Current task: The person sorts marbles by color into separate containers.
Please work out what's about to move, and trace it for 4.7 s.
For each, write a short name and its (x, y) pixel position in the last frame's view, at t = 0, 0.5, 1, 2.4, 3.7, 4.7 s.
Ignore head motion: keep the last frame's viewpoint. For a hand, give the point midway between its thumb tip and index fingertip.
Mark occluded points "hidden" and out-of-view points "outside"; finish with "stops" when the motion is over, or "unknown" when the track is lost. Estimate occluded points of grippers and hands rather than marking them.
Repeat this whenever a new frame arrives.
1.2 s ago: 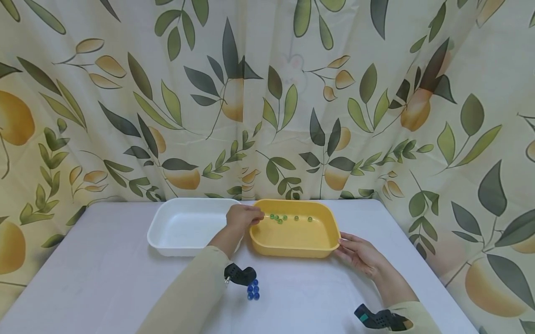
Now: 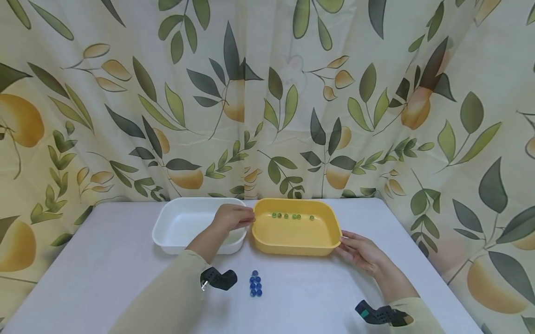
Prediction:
left hand: (263, 212) (244, 211) (218, 216) (166, 228) stops
right hand: (349, 234) (349, 235) (349, 233) (349, 237) (350, 244) (310, 257)

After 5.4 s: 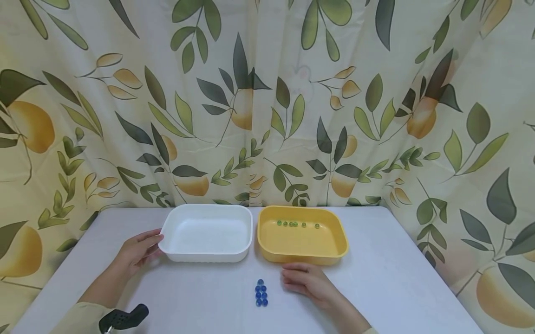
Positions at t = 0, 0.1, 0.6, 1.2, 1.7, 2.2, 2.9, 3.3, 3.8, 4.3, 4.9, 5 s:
light blue glass marble: (260, 282) (260, 282) (260, 282) (260, 282) (260, 282) (260, 281) (263, 278) (267, 277) (261, 275) (251, 266) (237, 242) (234, 239)
right hand: (293, 269) (291, 269) (277, 272) (270, 277) (269, 278) (270, 279) (273, 277) (276, 275) (270, 272) (260, 261) (246, 239) (244, 237)

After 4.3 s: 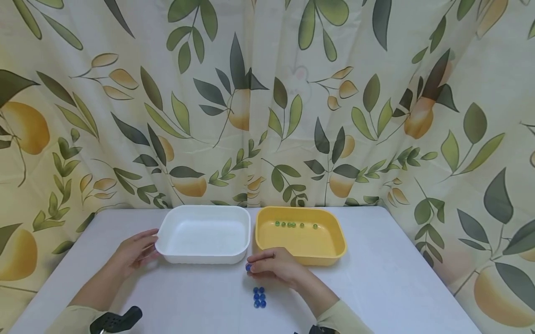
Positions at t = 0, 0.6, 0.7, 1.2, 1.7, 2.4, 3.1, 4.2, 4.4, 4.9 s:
light blue glass marble: (248, 267) (234, 244) (232, 241) (219, 237) (219, 232) (230, 223) stops
right hand: (258, 262) (244, 240) (241, 238) (229, 233) (229, 229) (234, 227) (254, 240) (275, 271) (274, 276) (271, 284)

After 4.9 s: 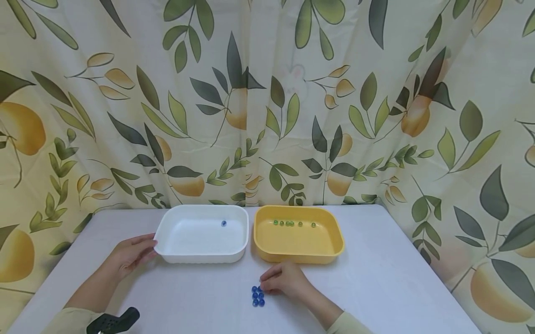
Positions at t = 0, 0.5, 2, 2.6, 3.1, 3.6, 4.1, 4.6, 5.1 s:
dark blue glass marble: (260, 289) (259, 289) (259, 288) (258, 285) (251, 279) (241, 264) (229, 250) (222, 240) (222, 236)
right hand: (270, 283) (268, 284) (267, 285) (266, 282) (260, 275) (251, 260) (239, 246) (233, 236) (234, 232)

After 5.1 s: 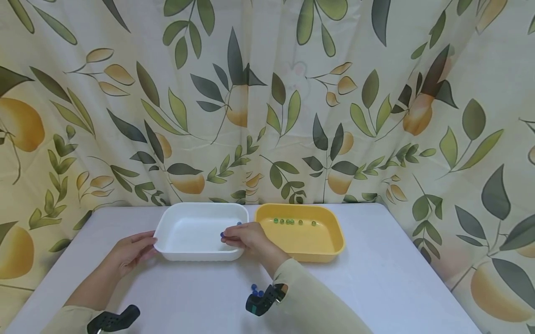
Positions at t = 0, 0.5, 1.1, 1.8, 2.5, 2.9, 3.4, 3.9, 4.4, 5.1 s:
dark blue glass marble: (222, 235) (206, 220) stops
dark blue glass marble: (254, 287) (254, 287) (254, 287) (254, 287) (254, 287) (254, 287) (254, 288) (254, 288) (254, 286) (250, 275)
right hand: (234, 231) (234, 230) (240, 237) (258, 256) (264, 268) (265, 276) (263, 281) (263, 283) (264, 281) (258, 269)

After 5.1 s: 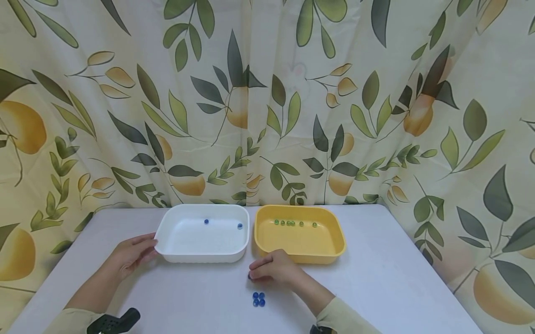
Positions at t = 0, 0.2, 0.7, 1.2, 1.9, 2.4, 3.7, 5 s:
dark blue glass marble: (250, 276) (247, 270) (240, 249) (230, 234) (227, 227) (177, 227) stops
right hand: (259, 271) (257, 264) (250, 243) (241, 231) (239, 222) (239, 220) (254, 245) (273, 277)

